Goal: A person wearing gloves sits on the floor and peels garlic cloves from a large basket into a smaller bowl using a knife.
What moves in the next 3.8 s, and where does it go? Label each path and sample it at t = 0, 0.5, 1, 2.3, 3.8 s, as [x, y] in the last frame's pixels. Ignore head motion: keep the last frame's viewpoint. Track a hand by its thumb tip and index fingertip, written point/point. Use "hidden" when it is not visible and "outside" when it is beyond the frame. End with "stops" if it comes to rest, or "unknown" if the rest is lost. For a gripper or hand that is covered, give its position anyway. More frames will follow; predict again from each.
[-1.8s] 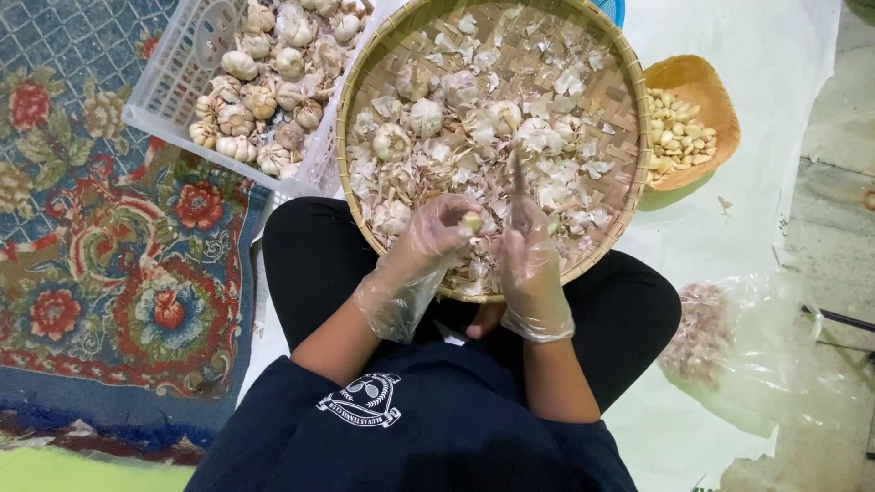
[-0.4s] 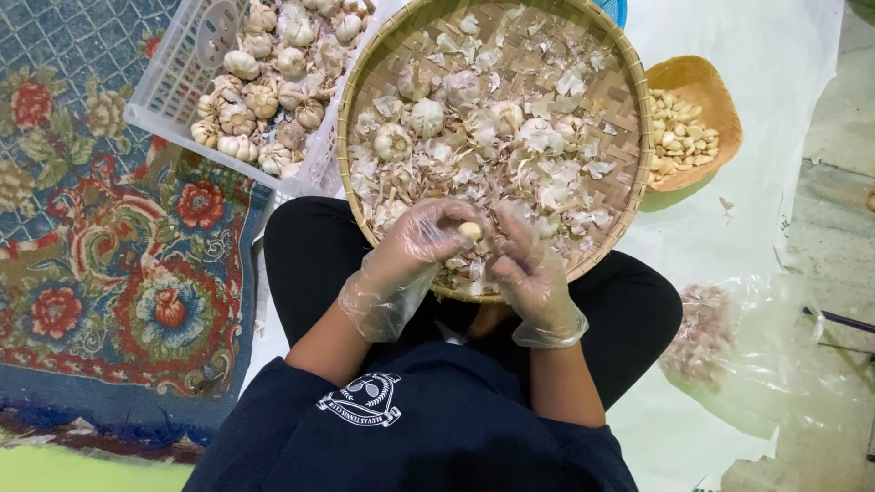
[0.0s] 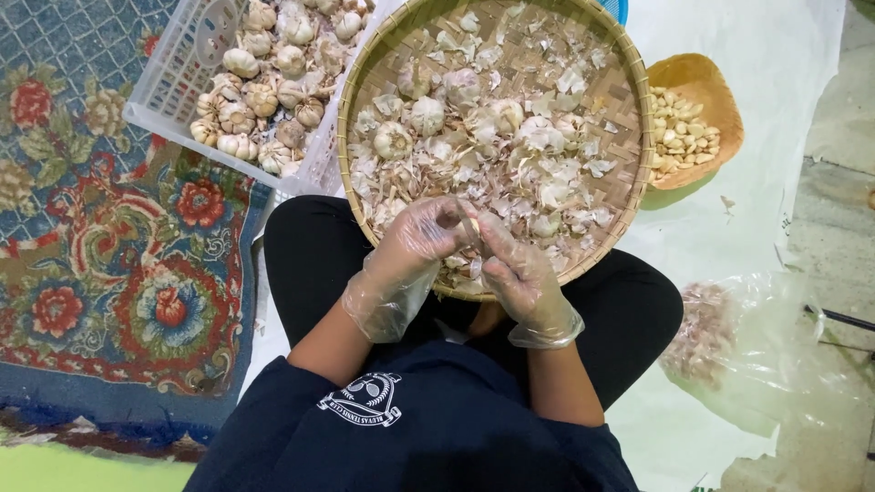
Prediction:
black-handled kitchen knife: [481, 235] [494, 235] [491, 229] [519, 227] [512, 229]
left hand: [477, 245]/[474, 222] [476, 236]/[483, 220] [480, 225]/[479, 206] [458, 216]/[459, 206] [467, 231]/[465, 222]
right hand: [482, 268]/[477, 219] [500, 258]/[490, 213] [493, 254]/[484, 211] [495, 266]/[506, 205] [510, 259]/[507, 205]

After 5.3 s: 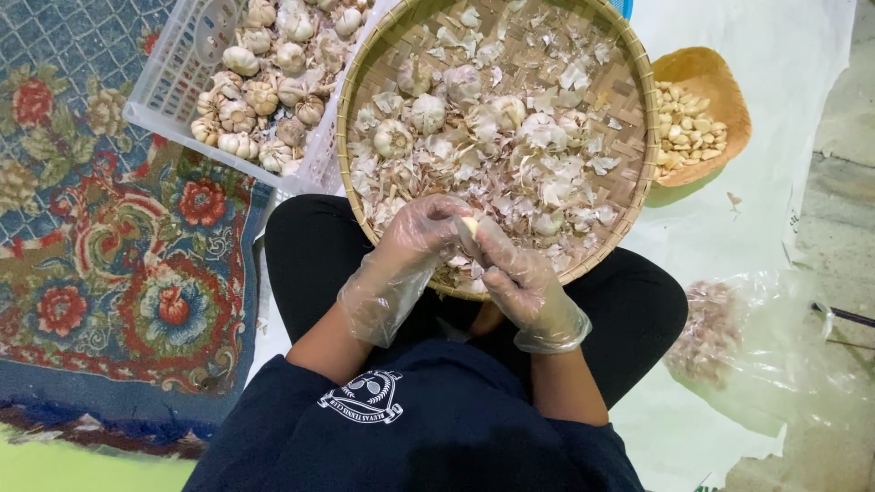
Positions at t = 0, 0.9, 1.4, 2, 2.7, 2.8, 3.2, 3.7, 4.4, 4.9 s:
black-handled kitchen knife: [474, 246] [494, 233] [614, 186] [612, 203] [491, 221] [485, 226] [508, 225] [544, 223] [549, 224] [492, 238]
garlic bulb: hidden hidden hidden [426, 234] [467, 220] [463, 222] [471, 218] [493, 232] [476, 239] [454, 192]
left hand: [470, 229]/[470, 213] [468, 222]/[469, 211] [471, 242]/[473, 225] [471, 266]/[489, 248] [459, 203]/[484, 206] [470, 206]/[491, 207] [478, 226]/[471, 204] [483, 240]/[491, 222] [496, 254]/[502, 219] [445, 196]/[445, 176]
right hand: [483, 281]/[476, 228] [491, 257]/[482, 199] [570, 194]/[564, 214] [637, 196]/[616, 193] [479, 253]/[483, 207] [476, 255]/[478, 206] [513, 239]/[501, 203] [496, 241]/[504, 216] [504, 234]/[502, 233] [497, 258]/[486, 235]

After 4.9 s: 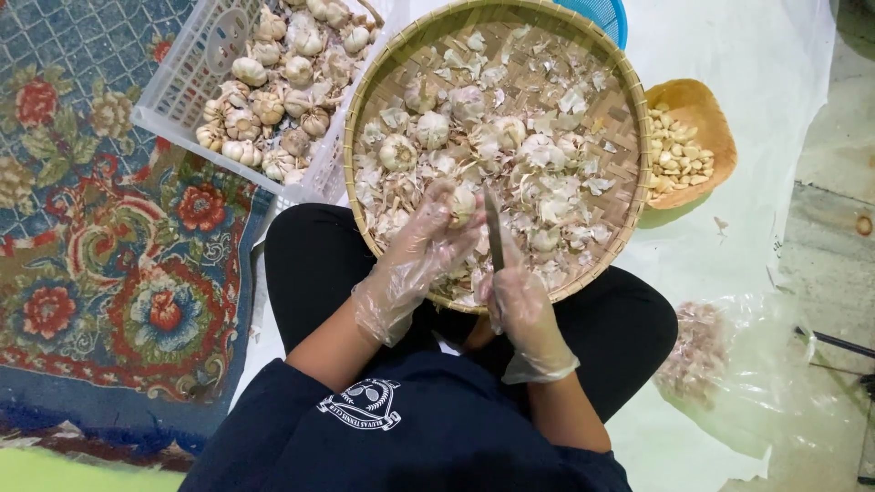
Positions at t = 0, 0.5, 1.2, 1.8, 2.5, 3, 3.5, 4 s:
black-handled kitchen knife: [495, 249] [476, 261] [465, 255] [483, 257] [470, 255] [467, 252] [490, 251] [491, 254]
garlic bulb: [459, 205] [442, 201] [439, 201] [437, 203] [442, 208] [441, 210] [467, 238] [466, 239]
left hand: [452, 208]/[452, 189] [433, 210]/[434, 185] [448, 217]/[446, 181] [445, 219]/[442, 189] [450, 221]/[441, 193] [453, 223]/[450, 201] [478, 250]/[477, 224] [475, 244]/[477, 220]
right hand: [500, 267]/[488, 246] [481, 302]/[472, 264] [474, 294]/[475, 253] [488, 281]/[469, 281] [477, 293]/[479, 250] [471, 289]/[476, 249] [493, 278]/[496, 226] [502, 277]/[489, 243]

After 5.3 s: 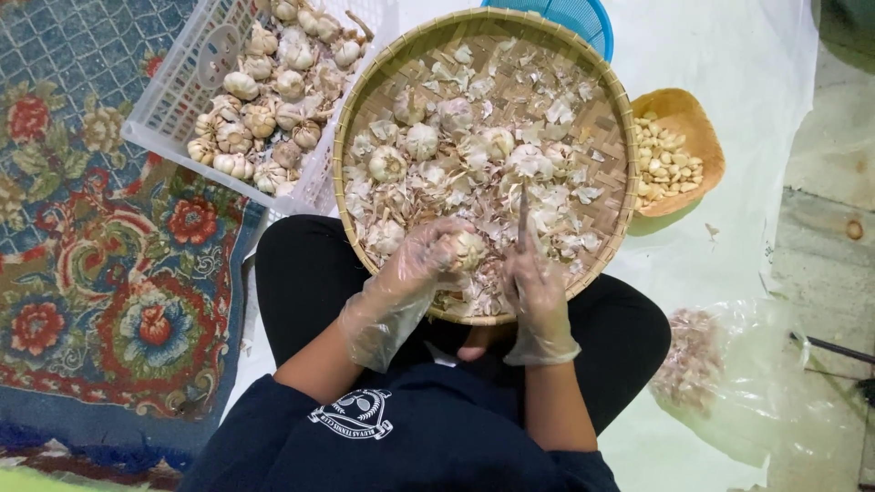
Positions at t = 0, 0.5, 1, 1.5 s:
black-handled kitchen knife: [522, 230] [488, 267] [535, 237] [506, 258]
left hand: [466, 245]/[472, 228] [470, 253]/[484, 239] [473, 268]/[484, 244] [465, 258]/[467, 224]
right hand: [513, 266]/[512, 228] [483, 307]/[487, 243] [515, 272]/[531, 220] [515, 272]/[480, 269]

